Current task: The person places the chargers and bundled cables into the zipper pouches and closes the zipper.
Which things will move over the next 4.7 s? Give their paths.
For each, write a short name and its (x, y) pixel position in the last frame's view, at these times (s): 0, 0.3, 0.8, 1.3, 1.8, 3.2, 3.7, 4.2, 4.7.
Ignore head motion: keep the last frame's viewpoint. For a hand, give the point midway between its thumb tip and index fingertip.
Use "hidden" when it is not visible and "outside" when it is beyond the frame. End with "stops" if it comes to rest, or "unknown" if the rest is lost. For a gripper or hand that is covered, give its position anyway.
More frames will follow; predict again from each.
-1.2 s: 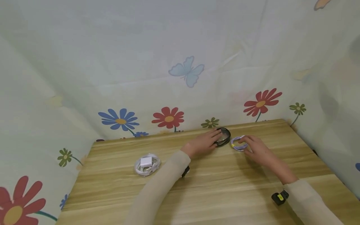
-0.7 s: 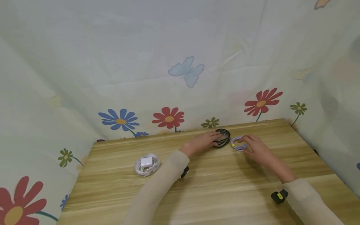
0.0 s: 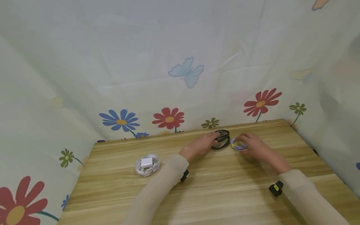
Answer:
coiled lavender cable with yellow tie: (239, 144) (240, 144) (238, 145) (239, 145) (239, 145) (233, 145) (228, 144) (223, 149) (222, 149)
right hand: (232, 144) (232, 143) (233, 144) (233, 144) (233, 144) (227, 144) (223, 143) (218, 145) (218, 146)

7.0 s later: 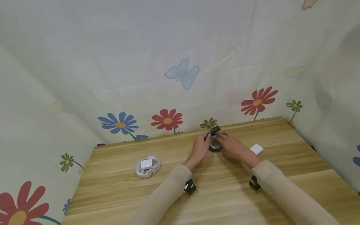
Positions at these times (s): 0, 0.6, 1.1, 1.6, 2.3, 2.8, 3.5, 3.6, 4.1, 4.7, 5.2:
white charger block: (256, 149) (256, 149) (255, 150) (254, 151) (254, 152) (253, 152) (254, 152) (254, 152) (250, 147) (243, 145) (235, 142)
right hand: (214, 141) (213, 146) (227, 142) (239, 148) (248, 153) (247, 152) (248, 152) (248, 151) (245, 147) (238, 145) (231, 142)

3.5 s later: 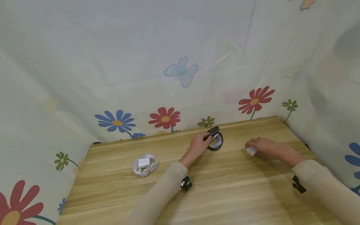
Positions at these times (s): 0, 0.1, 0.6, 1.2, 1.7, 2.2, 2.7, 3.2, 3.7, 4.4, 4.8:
white charger block: (251, 150) (251, 150) (247, 145) (241, 143) (233, 141) (225, 142) (217, 142) (213, 141) (212, 140) (214, 142) (215, 139)
left hand: (207, 134) (207, 133) (207, 133) (207, 134) (207, 134) (207, 133) (206, 133) (202, 131) (201, 132) (208, 137) (211, 143)
right hand: (245, 150) (245, 150) (242, 146) (236, 143) (228, 141) (221, 141) (213, 140) (208, 140) (211, 140) (215, 144) (225, 145)

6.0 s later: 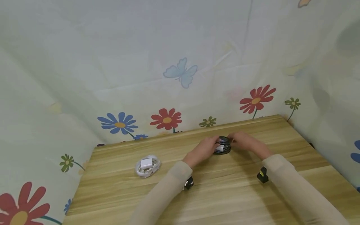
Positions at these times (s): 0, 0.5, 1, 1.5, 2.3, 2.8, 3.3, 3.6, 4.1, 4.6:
left hand: (215, 143) (216, 148) (214, 151) (214, 151) (213, 152) (215, 151) (215, 150) (213, 151) (211, 147) (212, 149)
right hand: (224, 142) (224, 139) (222, 143) (223, 143) (225, 145) (228, 149) (227, 151) (228, 145) (222, 141) (224, 144)

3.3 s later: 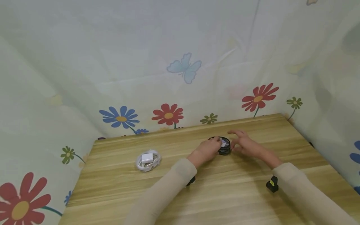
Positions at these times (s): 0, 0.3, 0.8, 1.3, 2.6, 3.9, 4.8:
round black zipper pouch with clear lid: (222, 146) (221, 144) (217, 144) (219, 145) (218, 148) (222, 142) (209, 141)
white charger block: (223, 144) (221, 142) hidden hidden (219, 150) (224, 142) (210, 141)
left hand: (215, 147) (214, 148) (212, 143) (213, 146) (214, 150) (217, 144) (204, 143)
right hand: (228, 148) (228, 143) (223, 138) (225, 142) (221, 141) (228, 144) (214, 143)

